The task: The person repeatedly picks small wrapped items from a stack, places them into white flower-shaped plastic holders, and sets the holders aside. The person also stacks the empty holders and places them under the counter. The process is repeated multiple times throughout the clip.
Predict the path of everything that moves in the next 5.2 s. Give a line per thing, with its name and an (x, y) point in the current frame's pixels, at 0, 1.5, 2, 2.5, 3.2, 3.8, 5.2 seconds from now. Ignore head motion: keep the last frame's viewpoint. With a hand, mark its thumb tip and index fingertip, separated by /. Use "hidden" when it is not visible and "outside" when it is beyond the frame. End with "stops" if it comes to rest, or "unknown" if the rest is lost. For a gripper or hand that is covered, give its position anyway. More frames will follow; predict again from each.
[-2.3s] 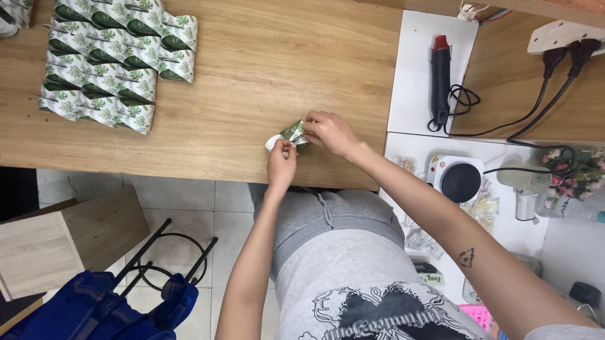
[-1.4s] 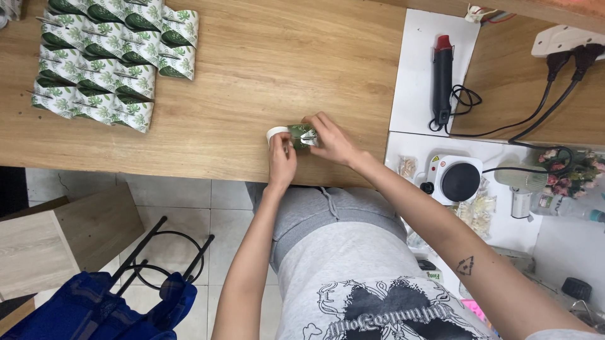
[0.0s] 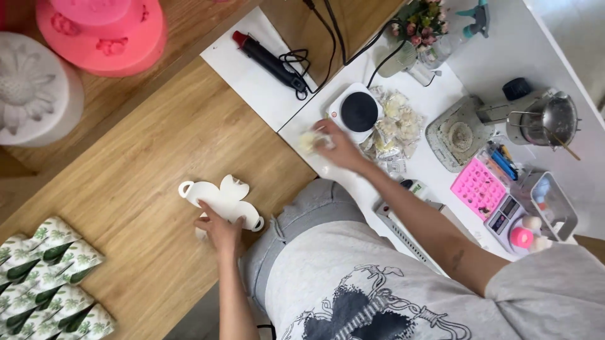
leaf-patterned folding paper box with white inside: (222, 202) (266, 240) (367, 323) (416, 280) (419, 265) (435, 264) (423, 269)
left hand: (244, 217)/(197, 199) (235, 217)/(228, 208) (363, 282)/(369, 269) (404, 273)/(409, 278) (419, 278)/(414, 258) (429, 263)/(433, 259) (422, 278)/(423, 260)
right hand: (313, 146)/(314, 131) (269, 241)/(251, 204) outside/(376, 327) (429, 307)/(420, 289) (466, 248)/(472, 240) (443, 286)/(444, 288) (472, 255)/(473, 252)

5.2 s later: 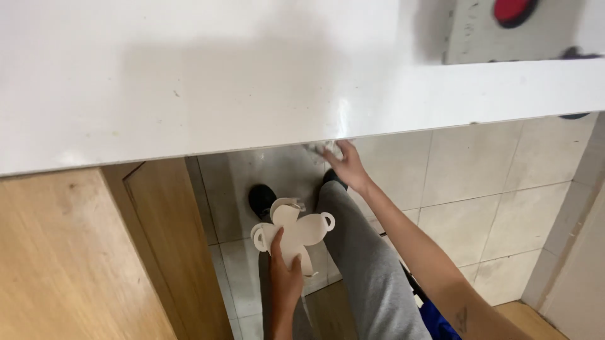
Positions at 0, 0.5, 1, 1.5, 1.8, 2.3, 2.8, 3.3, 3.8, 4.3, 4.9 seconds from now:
leaf-patterned folding paper box with white inside: (290, 238) (286, 239) (282, 248) (283, 246) (286, 246) (295, 241) (323, 252) (310, 254) (332, 261) (303, 301) (283, 337)
left hand: (299, 253)/(279, 225) (295, 256)/(292, 230) (287, 252)/(264, 231) (277, 252)/(249, 231) (275, 256)/(245, 239) (283, 269)/(289, 245) (334, 269)/(314, 249) (308, 267)/(304, 249) (323, 274)/(323, 242) (312, 335)/(284, 283) outside
right hand: (323, 151)/(321, 145) (325, 277)/(331, 274) (315, 287)/(313, 285) (310, 285)/(286, 245) (313, 289)/(282, 254) (330, 239)/(308, 218) (345, 128)/(345, 120) (372, 142)/(382, 132) (380, 228)/(375, 222) (318, 251)/(320, 236) (326, 257)/(342, 255)

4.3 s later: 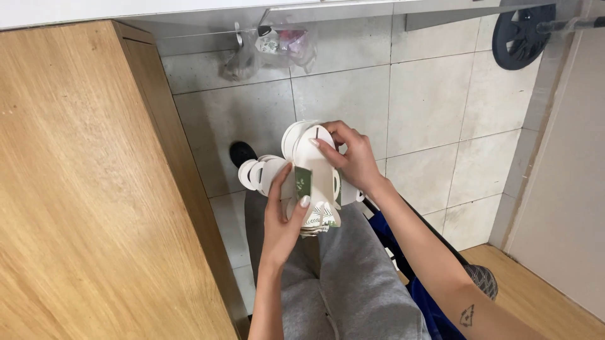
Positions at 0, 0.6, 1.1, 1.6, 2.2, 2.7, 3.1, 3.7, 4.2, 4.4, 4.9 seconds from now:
leaf-patterned folding paper box with white inside: (304, 179) (287, 194) (286, 188) (273, 191) (284, 225) (288, 222) (290, 224) (289, 224) (259, 218) (253, 221) (248, 224)
flat four-petal paper box blank: hidden hidden hidden hidden hidden hidden hidden (279, 95) (345, 82) (395, 94) (383, 110)
clear plastic bag: (291, 45) (291, 45) (291, 45) (291, 45) (298, 61) (287, 73) (279, 66) (271, 92) stops
left hand: (310, 200)/(290, 165) (268, 219)/(246, 222) (281, 209)/(279, 180) (293, 216)/(246, 186) (303, 246)/(260, 218) (306, 248)/(262, 216) (308, 247)/(266, 216) (305, 245)/(262, 216) (279, 238)/(235, 214) (273, 241)/(229, 217) (268, 244)/(225, 217)
right hand: (317, 143)/(320, 133) (322, 136)/(334, 135) (301, 145)/(313, 107) (314, 173)/(302, 148) (290, 66)/(282, 65) (307, 68)/(306, 59) (314, 67)/(313, 64) (307, 120)/(302, 113) (379, 114)/(377, 110) (396, 135)/(396, 130) (379, 150)/(378, 143)

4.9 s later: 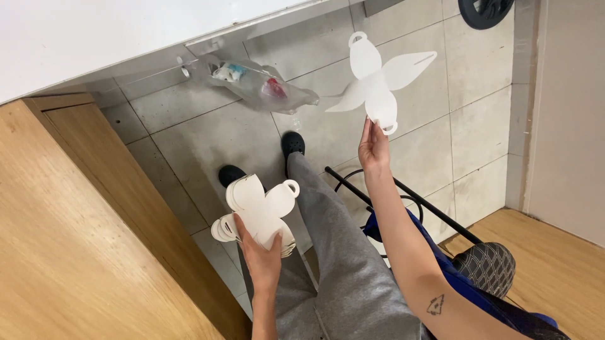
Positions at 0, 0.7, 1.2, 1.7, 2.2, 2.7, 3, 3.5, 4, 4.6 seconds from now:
leaf-patterned folding paper box with white inside: (258, 216) (265, 197) (261, 196) (271, 199) (274, 228) (304, 239) (308, 243) (306, 231) (286, 139) (287, 168)
flat four-petal paper box blank: (374, 83) (276, 149) (267, 172) (269, 193) (264, 214) (288, 219) (293, 219) (294, 201) (275, 123) (278, 160)
clear plastic bag: (265, 87) (265, 87) (265, 87) (265, 87) (265, 87) (307, 113) (331, 140) (301, 139) (276, 146) (295, 167)
left hand: (281, 233)/(235, 214) (276, 220)/(234, 197) (263, 219)/(248, 202) (273, 231)/(256, 202) (282, 245)/(262, 219) (308, 248)/(275, 224) (312, 252)/(280, 227) (310, 236)/(281, 206) (291, 147)/(267, 135) (267, 176)/(257, 144)
right hand: (377, 124)/(375, 117) (326, 150)/(323, 137) (308, 167)/(310, 163) (293, 193)/(296, 186) (290, 181)/(294, 167) (288, 107)/(292, 90) (293, 105)/(297, 89) (294, 160)/(282, 133) (289, 149)/(290, 136) (305, 152)/(308, 147)

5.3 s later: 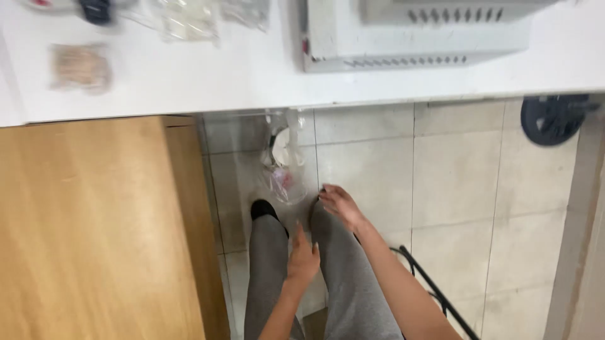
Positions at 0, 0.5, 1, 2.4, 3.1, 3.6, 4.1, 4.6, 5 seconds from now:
leaf-patterned folding paper box with white inside: hidden outside outside outside (30, 329) outside outside outside outside
right hand: (329, 190)/(323, 185) (273, 263)/(269, 257) unknown

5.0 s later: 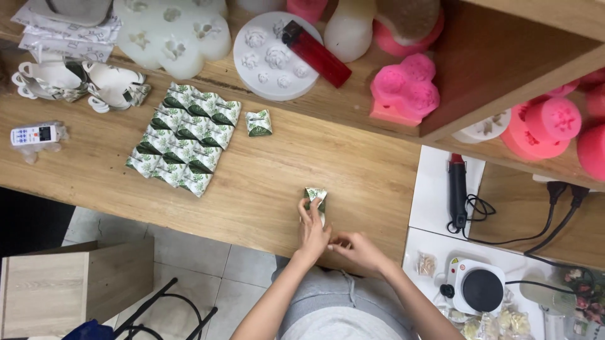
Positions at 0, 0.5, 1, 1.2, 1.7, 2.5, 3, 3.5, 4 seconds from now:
leaf-patterned folding paper box with white inside: (316, 204) (311, 204) (321, 197) (328, 201) (338, 206) (344, 209) (339, 211) (358, 220) (349, 223)
small wrapped cream flower item: hidden hidden hidden hidden hidden hidden (343, 207) (360, 228) outside
left hand: (330, 224)/(318, 198) (318, 221)/(309, 215) (326, 216)/(318, 215) (326, 212)/(321, 213) (333, 209)/(328, 213) (327, 208)/(326, 203) (341, 237)/(334, 184) (356, 245)/(350, 195) (352, 232)/(353, 201)
right hand: (333, 249)/(329, 240) (325, 200)/(318, 189) (333, 205)/(333, 200) (339, 208)/(342, 204) (348, 213)/(351, 210) (359, 210)/(360, 205) (361, 214)/(358, 193) (365, 236)/(369, 222) outside

